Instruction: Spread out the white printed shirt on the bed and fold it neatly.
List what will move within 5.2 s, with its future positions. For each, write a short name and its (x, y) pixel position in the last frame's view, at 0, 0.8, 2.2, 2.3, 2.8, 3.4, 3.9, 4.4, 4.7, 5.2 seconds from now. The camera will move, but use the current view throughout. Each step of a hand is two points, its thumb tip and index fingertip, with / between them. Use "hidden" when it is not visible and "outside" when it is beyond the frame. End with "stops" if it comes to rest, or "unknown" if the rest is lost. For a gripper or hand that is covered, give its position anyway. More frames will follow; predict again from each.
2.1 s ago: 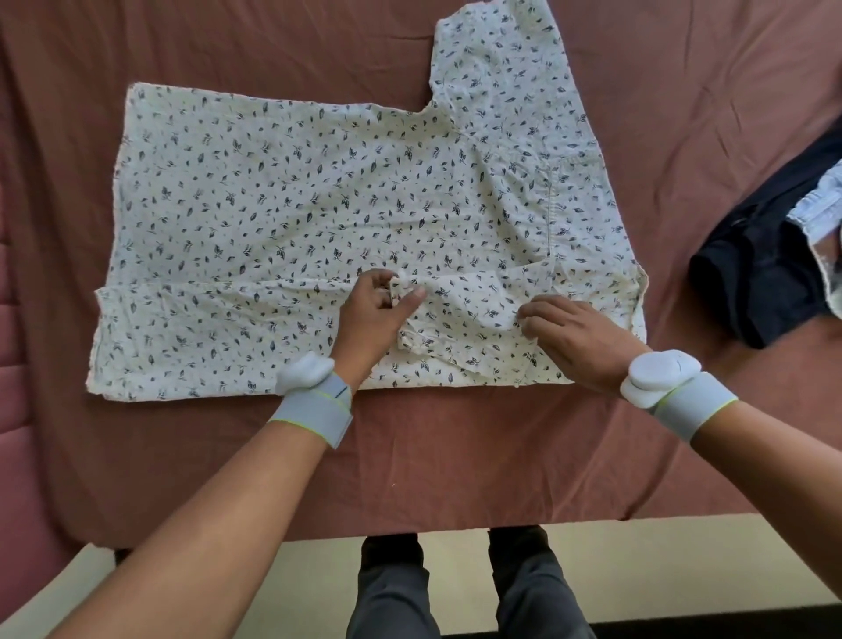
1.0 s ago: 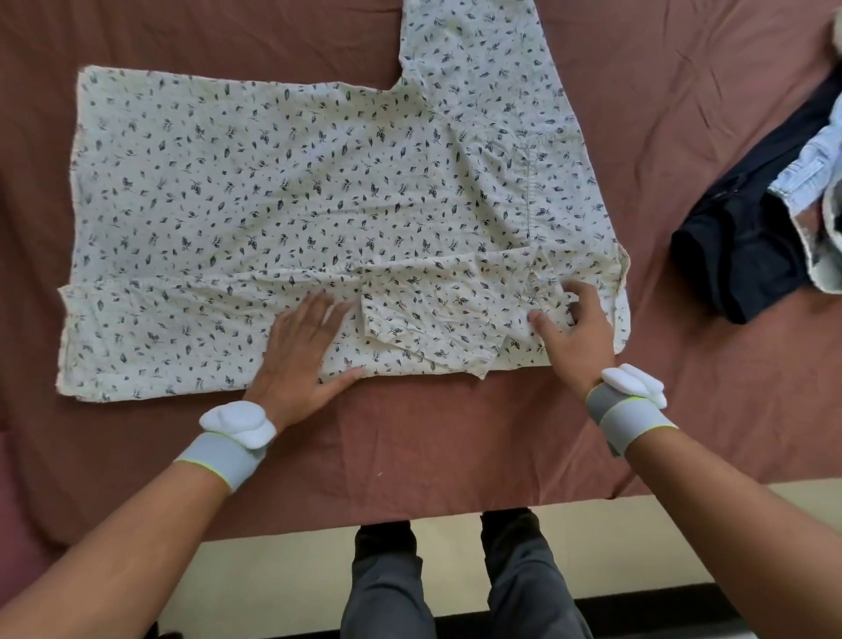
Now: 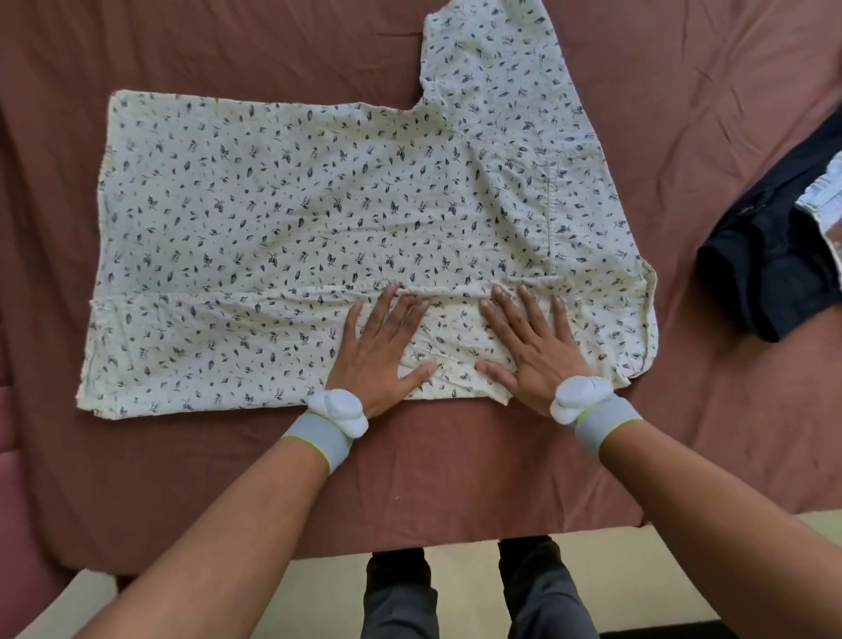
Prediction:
white printed collared shirt: (368, 248) (368, 248) (367, 312) (366, 309) (399, 311) (342, 331) (342, 323) (334, 311) (344, 317) (373, 321)
left hand: (430, 362)/(417, 302) (295, 172)/(272, 100) (237, 348)/(244, 316) (226, 311)/(221, 276) (180, 231)/(185, 220) (106, 233)/(90, 243) (108, 257)/(96, 257) (433, 378)/(445, 296) (479, 388)/(527, 349) (452, 384)/(490, 364)
right hand: (483, 361)/(490, 302) (432, 124)/(402, 104) (457, 389)/(484, 371) (432, 374)/(470, 351) (410, 303)/(407, 257) (199, 240)/(205, 239) (234, 225)/(225, 219) (469, 272)/(463, 250) (602, 295)/(612, 269) (606, 318)/(602, 277)

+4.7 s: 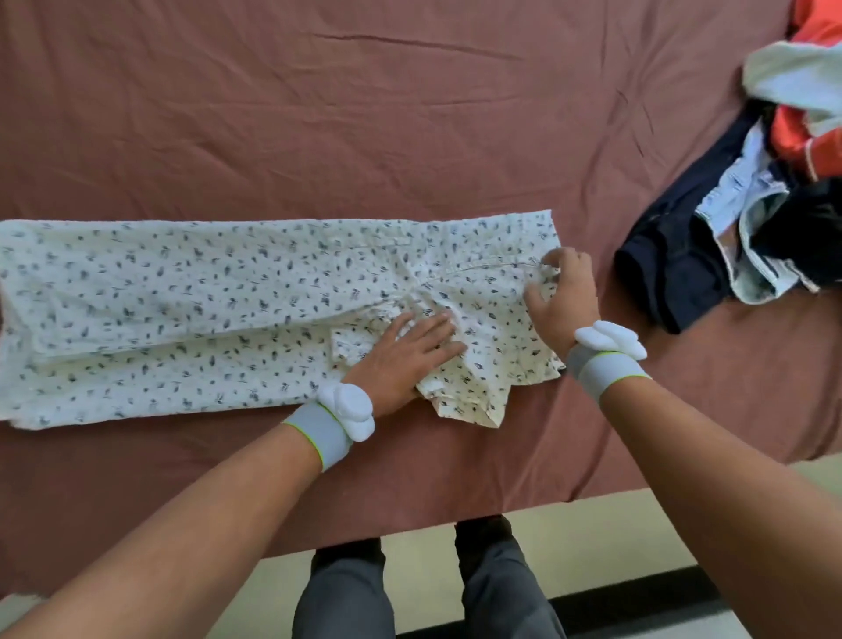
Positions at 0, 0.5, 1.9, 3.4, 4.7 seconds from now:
white printed collared shirt: (283, 314) (310, 317) (300, 306) (312, 310) (195, 316)
left hand: (421, 379)/(464, 340) (393, 376)/(428, 355) (379, 270)/(367, 311) (460, 371)/(442, 289) (214, 360)/(233, 344)
right hand: (530, 288)/(539, 264) (533, 310)/(529, 272) (506, 246)/(507, 272) (464, 295)/(460, 259) (232, 205)/(237, 198)

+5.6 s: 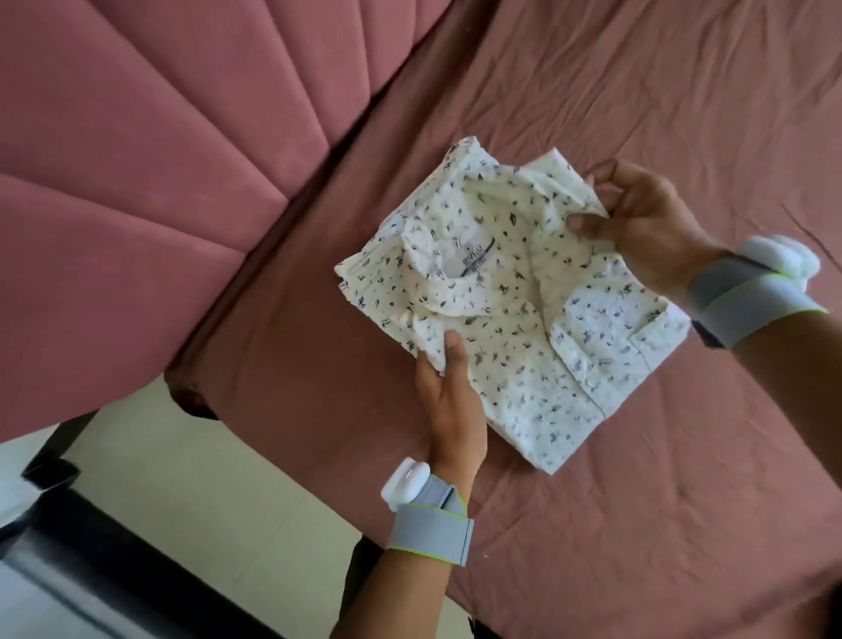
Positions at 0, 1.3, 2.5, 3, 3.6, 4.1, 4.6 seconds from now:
white printed collared shirt: (513, 310) (490, 289) (598, 387) (596, 391) (533, 325) (505, 291) (505, 291)
left hand: (457, 331)/(441, 314) (499, 326)/(467, 262) (589, 464)/(598, 402) (541, 377)/(493, 330) (490, 259)/(497, 222) (471, 316)/(480, 253) (521, 357)/(538, 301)
right hand: (565, 227)/(576, 201) (514, 246)/(527, 198) (598, 432)/(635, 388) (625, 403)/(686, 366) (536, 351)/(588, 325) (492, 312)/(543, 261) (557, 357)/(597, 308)

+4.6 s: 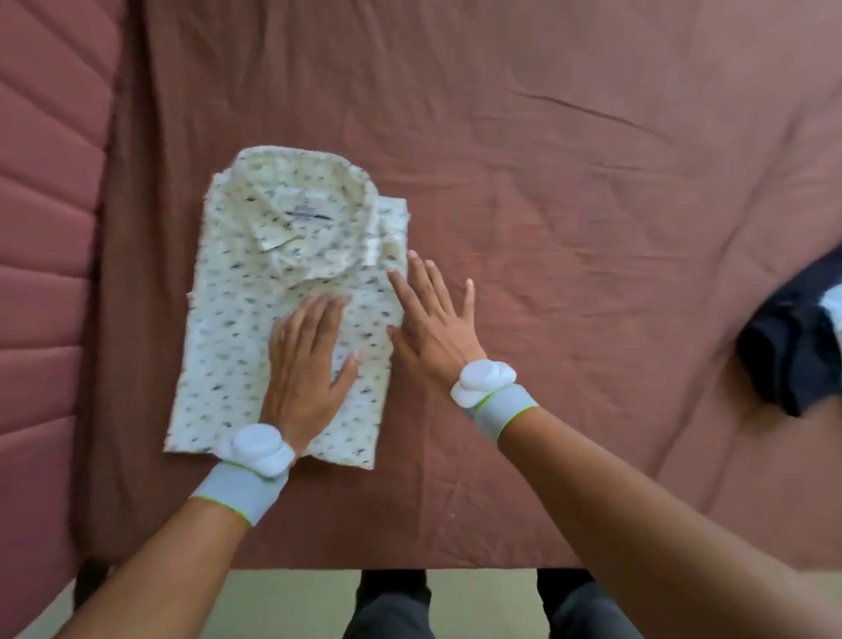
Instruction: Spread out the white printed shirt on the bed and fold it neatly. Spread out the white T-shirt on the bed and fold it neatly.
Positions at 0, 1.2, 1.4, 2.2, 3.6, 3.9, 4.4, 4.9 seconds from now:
pile of red, blue and dark clothes: (796, 336) (796, 336) (796, 336) (796, 336) outside outside outside outside
left hand: (357, 347)/(340, 294) outside outside outside/(834, 268) outside outside outside outside
right hand: (393, 326)/(395, 267) outside outside outside outside outside outside outside

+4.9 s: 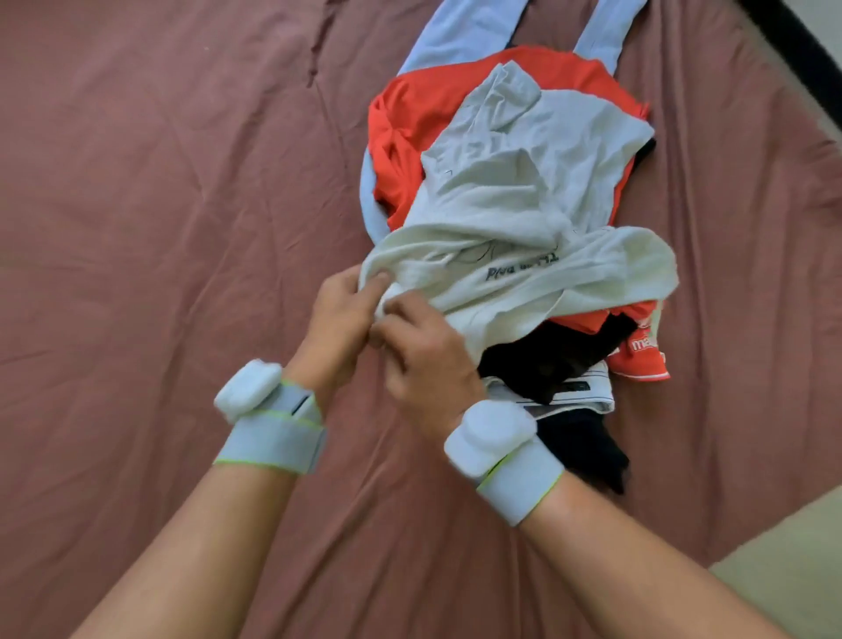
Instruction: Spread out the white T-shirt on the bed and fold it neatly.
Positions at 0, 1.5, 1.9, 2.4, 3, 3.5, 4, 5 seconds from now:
white T-shirt with lettering: (513, 217) (88, 542) (159, 498) (75, 441) (32, 445) (47, 479) (34, 501) (92, 484)
left hand: (372, 284)/(385, 288) outside (4, 540)/outside outside outside outside outside (260, 593)/(268, 568)
right hand: (383, 352)/(368, 352) outside (184, 427)/(148, 385) (85, 351)/(45, 304) (209, 506)/(184, 494) (238, 574)/(212, 564) (215, 610)/(200, 595) (407, 527)/(399, 507)

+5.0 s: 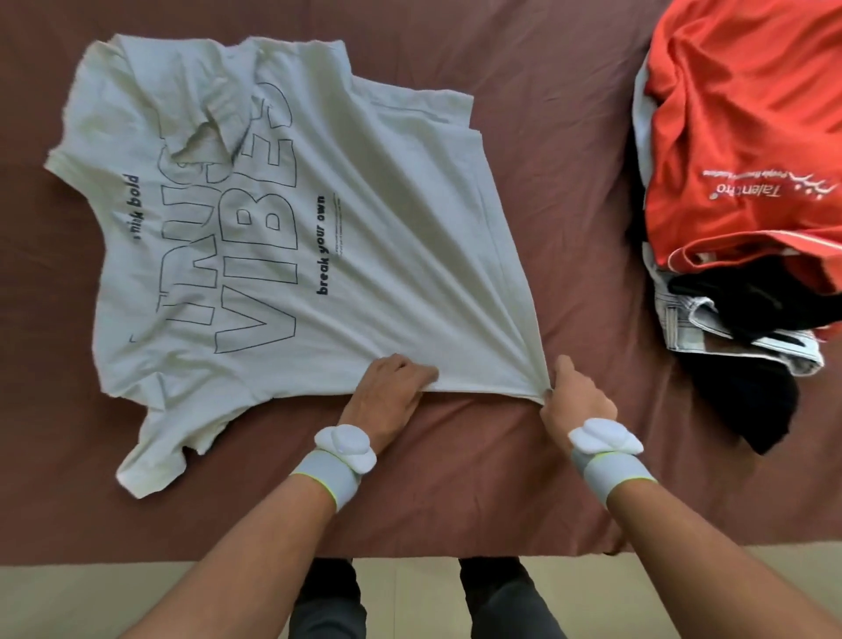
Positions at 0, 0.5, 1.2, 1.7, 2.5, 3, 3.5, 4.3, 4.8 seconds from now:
white T-shirt with lettering: (303, 237) (321, 240) (320, 256) (309, 280) (307, 262) (284, 213) (280, 214) (237, 210) (202, 207)
left hand: (413, 390)/(425, 373) (179, 452)/(172, 415) (161, 368)/(110, 346) (145, 446)/(132, 444) (39, 26)/(72, 65) (171, 280)/(132, 255) (186, 412)/(190, 416) (50, 323)/(50, 302) (77, 220)/(81, 243)
right hand: (563, 393)/(563, 374) (403, 408)/(380, 385) (378, 368)/(385, 334) (394, 329)/(390, 303) (334, 35)/(333, 32) (300, 282)/(317, 230) (378, 380)/(376, 328) (137, 344)/(135, 337) (79, 356)/(115, 380)

